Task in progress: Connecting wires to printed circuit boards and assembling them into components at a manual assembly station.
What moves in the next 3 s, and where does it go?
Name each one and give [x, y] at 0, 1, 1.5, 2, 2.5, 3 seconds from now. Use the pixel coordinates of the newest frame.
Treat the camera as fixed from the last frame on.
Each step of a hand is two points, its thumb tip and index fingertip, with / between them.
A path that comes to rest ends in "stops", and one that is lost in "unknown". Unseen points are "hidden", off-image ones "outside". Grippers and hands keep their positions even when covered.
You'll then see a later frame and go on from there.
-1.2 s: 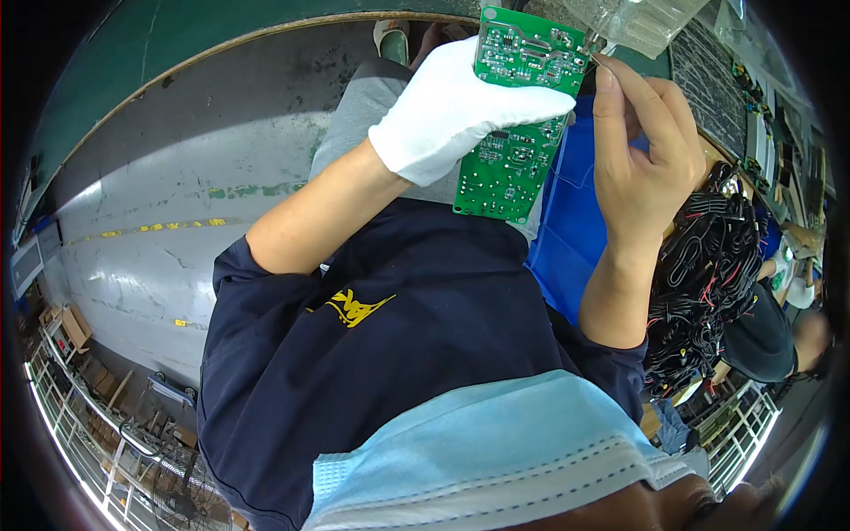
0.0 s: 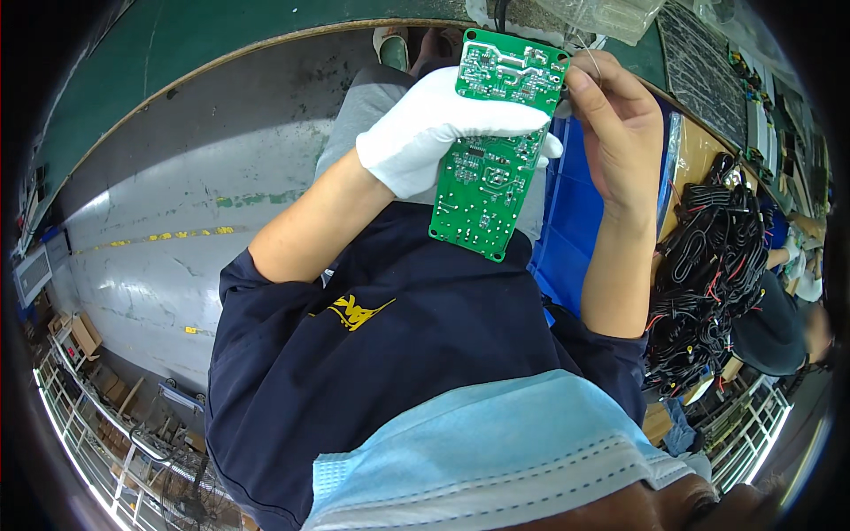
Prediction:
green printed circuit board: [497, 143] [484, 156] [480, 151] [485, 150] [498, 130] [507, 117]
thin silver solder wire: [595, 68] [588, 76] [581, 79] [588, 91] [619, 95] [629, 90]
left hand: [532, 115]/[549, 96] [519, 127]/[546, 103] [510, 131]/[534, 101] [514, 132]/[538, 104] [532, 107]/[543, 80] [541, 89]/[549, 70]
right hand: [573, 79]/[565, 61] [564, 95]/[552, 94] [556, 94]/[538, 90] [566, 97]/[547, 86] [618, 103]/[605, 80] [611, 98]/[603, 84]

